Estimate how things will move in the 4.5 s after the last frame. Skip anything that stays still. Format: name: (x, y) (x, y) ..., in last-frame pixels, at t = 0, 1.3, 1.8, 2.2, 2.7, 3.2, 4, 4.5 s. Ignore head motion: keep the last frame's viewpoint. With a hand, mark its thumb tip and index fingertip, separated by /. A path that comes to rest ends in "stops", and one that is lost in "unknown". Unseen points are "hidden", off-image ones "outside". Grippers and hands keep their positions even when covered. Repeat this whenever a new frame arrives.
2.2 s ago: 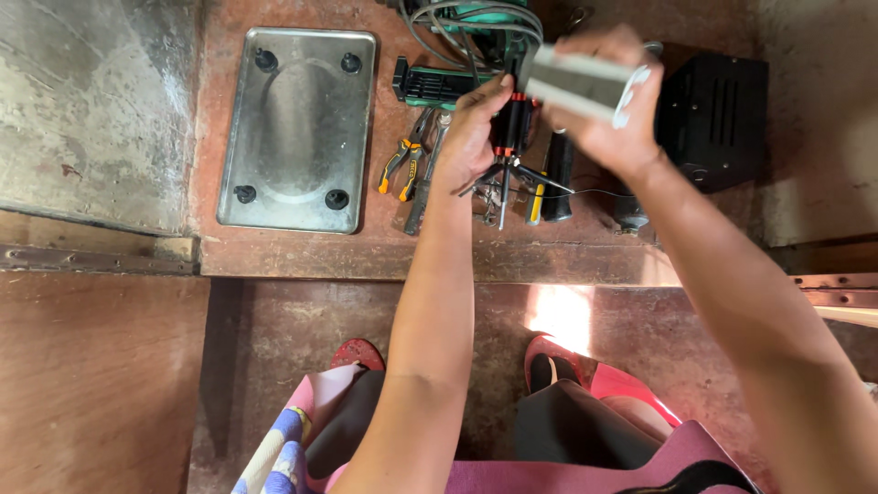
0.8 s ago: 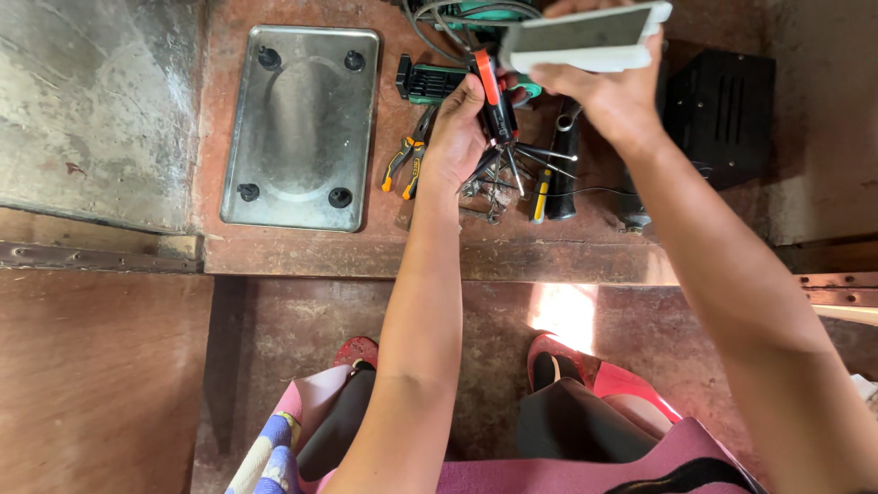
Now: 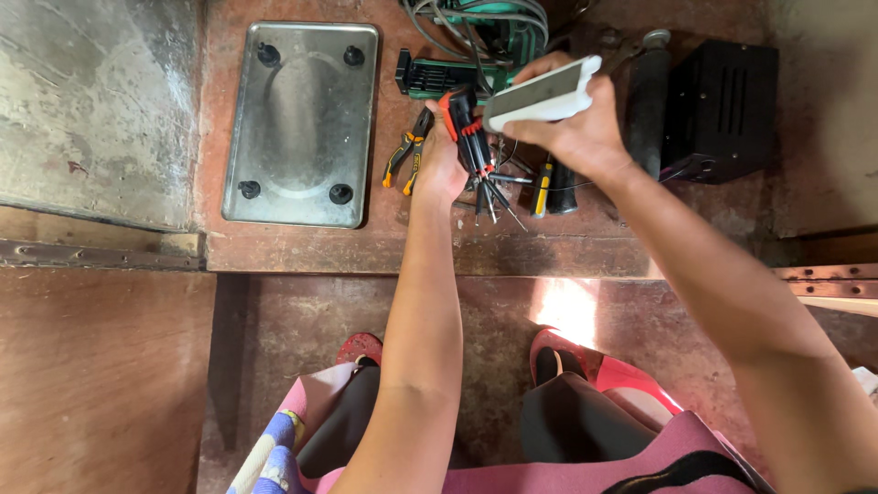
white and grey plastic handheld device: (540, 97) (585, 69) (529, 135) (542, 124) (523, 182) (587, 87) (588, 78) (617, 60)
left hand: (427, 101)/(480, 104) (466, 104)/(501, 115) (461, 103)/(494, 116) (460, 102)/(495, 115) (454, 101)/(492, 111) (467, 101)/(476, 91) (477, 94)/(492, 72) (456, 98)/(493, 84)
right hand: (505, 126)/(518, 82) (537, 92)/(568, 52) (522, 140)/(522, 112) (508, 148)/(520, 108) (503, 193)/(505, 155) (543, 108)/(574, 73) (537, 109)/(571, 68) (574, 74)/(607, 41)

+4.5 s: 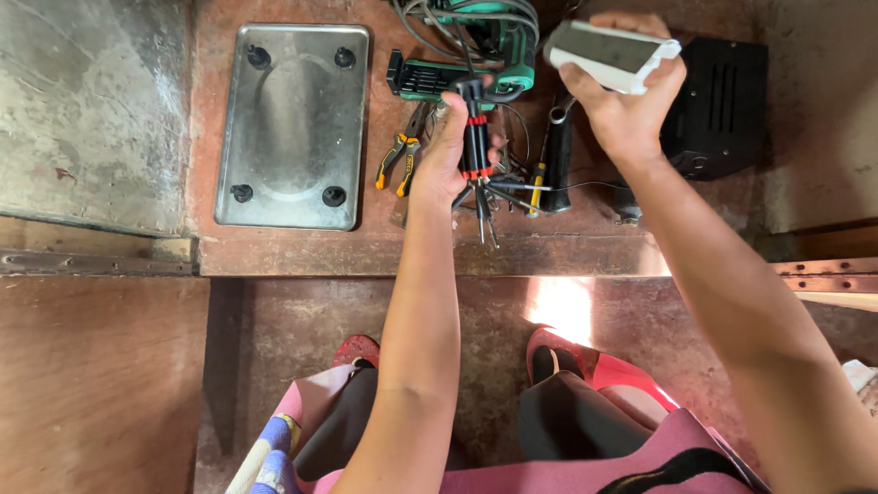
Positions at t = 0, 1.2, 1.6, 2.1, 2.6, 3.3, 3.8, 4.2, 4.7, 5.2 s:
black and red multi-bit screwdriver: (475, 147) (491, 125) (489, 124) (492, 112) (488, 105) (475, 98) (485, 98) (487, 122) stops
white and grey plastic handheld device: (608, 56) (632, 30) (591, 79) (589, 58) (570, 66) (553, 78) (574, 75) (601, 72) (601, 45) (591, 26)
left hand: (447, 96)/(484, 82) (520, 148)/(500, 112) (520, 151)/(496, 114) (522, 135)/(493, 106) (524, 110)/(499, 90) (518, 92)/(497, 73) (524, 97)/(491, 68) (509, 113)/(488, 82) (507, 127)/(489, 79) (509, 142)/(504, 92)
right hand: (565, 71)/(598, 37) (612, 29)/(611, 21) (534, 103)/(555, 66) (559, 76)/outside (566, 51)/(593, 8) (559, 52)/(573, 55) (574, 54)/(601, 50) (652, 15)/(606, 36) (592, 23)/(591, 35) (541, 37)/(547, 20)

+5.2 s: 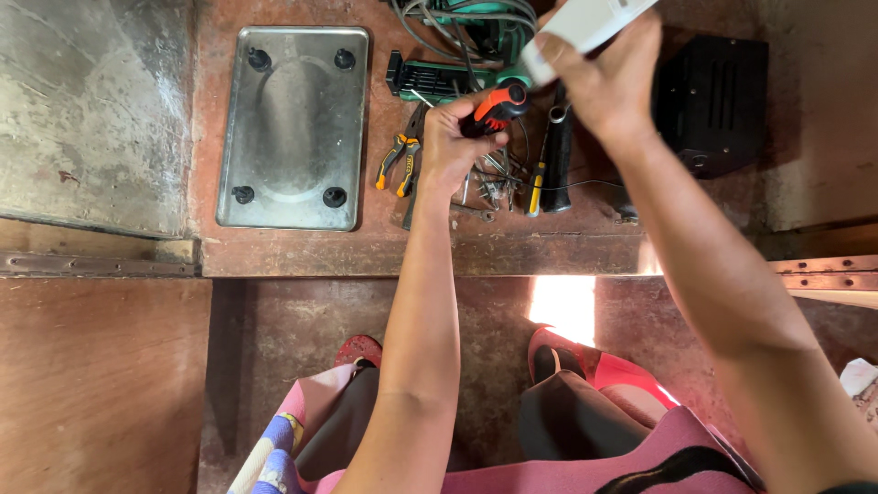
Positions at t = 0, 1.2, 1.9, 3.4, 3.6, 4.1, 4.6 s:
black and red multi-bit screwdriver: (488, 115) (471, 105) (434, 97) (488, 117) (473, 128) (472, 154) (466, 170)
white and grey plastic handheld device: (587, 23) (548, 50) (587, 100) (582, 75) (618, 44) (604, 37) (571, 83)
left hand: (508, 141)/(503, 91) (439, 94)/(460, 81) (405, 108)/(405, 108) (505, 134)/(490, 82) (487, 146)/(477, 99) (483, 173)/(480, 128) (475, 190)/(483, 150)
right hand: (538, 35)/(543, 17) (513, 81)/(542, 35) (575, 103)/(573, 86) (557, 96)/(547, 45) (600, 34)/(614, 21) (562, 53)/outside (541, 100)/(546, 69)

